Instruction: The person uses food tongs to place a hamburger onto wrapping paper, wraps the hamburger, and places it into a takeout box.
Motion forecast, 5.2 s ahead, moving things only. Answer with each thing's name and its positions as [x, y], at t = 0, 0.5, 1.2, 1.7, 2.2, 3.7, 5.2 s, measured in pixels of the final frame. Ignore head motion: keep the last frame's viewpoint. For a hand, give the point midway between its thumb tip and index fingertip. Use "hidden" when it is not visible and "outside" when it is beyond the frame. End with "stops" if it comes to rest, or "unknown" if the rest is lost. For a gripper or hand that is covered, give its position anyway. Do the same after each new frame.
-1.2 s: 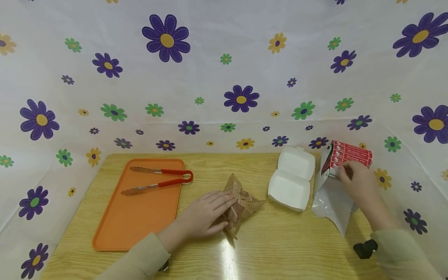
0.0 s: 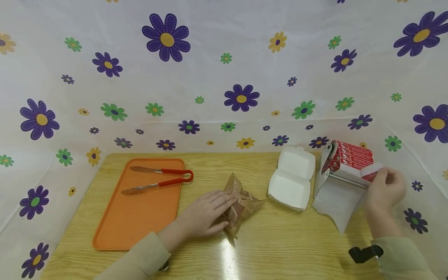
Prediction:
red sticker label: [371, 171] [376, 175] [394, 184] [369, 178] [304, 176] [234, 179] [233, 193]
right hand: [377, 167] [383, 173] [410, 192] [388, 171] [319, 169] [244, 180] [246, 197]

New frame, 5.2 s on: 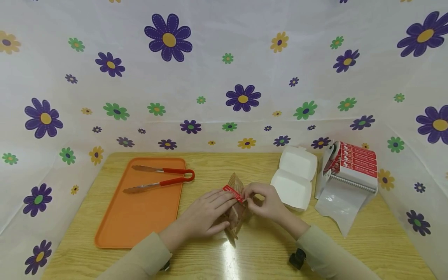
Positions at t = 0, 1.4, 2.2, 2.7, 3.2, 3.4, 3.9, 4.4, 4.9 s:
right hand: [247, 197] [248, 206] [250, 203] [249, 204] [250, 204] [250, 203] [247, 202] [268, 191] [300, 182]

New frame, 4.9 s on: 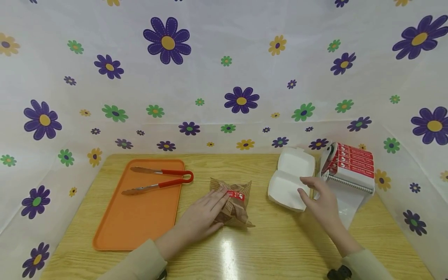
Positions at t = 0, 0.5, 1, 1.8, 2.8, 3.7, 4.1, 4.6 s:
white clamshell takeout box: [292, 179] [292, 179] [292, 180] [287, 182] [273, 191] stops
right hand: [298, 183] [310, 186] [310, 191] [304, 195] [293, 202] [294, 197] [285, 192] [263, 188]

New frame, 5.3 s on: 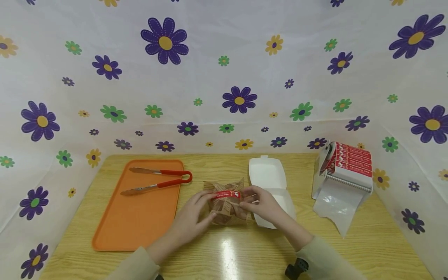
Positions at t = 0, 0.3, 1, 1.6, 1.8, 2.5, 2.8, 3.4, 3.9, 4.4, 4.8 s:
hamburger wrapped in brown paper: [226, 205] [225, 204] [223, 201] [235, 196] [242, 195] [269, 201] [270, 207] stops
red sticker label: [227, 194] [224, 193] [222, 191] [236, 187] [243, 186] [269, 189] [270, 196] stops
left hand: [219, 201] [217, 200] [214, 198] [229, 194] [236, 194] [259, 199] [261, 205] [259, 208] [254, 205] [247, 192] [248, 186]
right hand: [241, 196] [239, 197] [236, 194] [250, 190] [257, 190] [282, 193] [284, 199] [282, 202] stops

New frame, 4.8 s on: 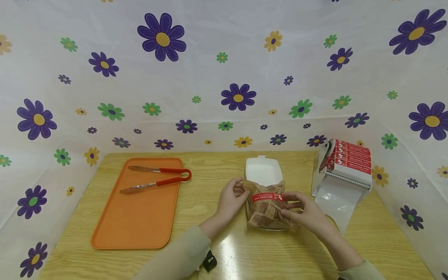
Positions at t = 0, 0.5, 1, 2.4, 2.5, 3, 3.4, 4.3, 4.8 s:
left hand: [248, 184] [250, 184] [251, 188] [256, 204] [255, 204] [256, 204] [256, 202] [255, 205] [256, 205]

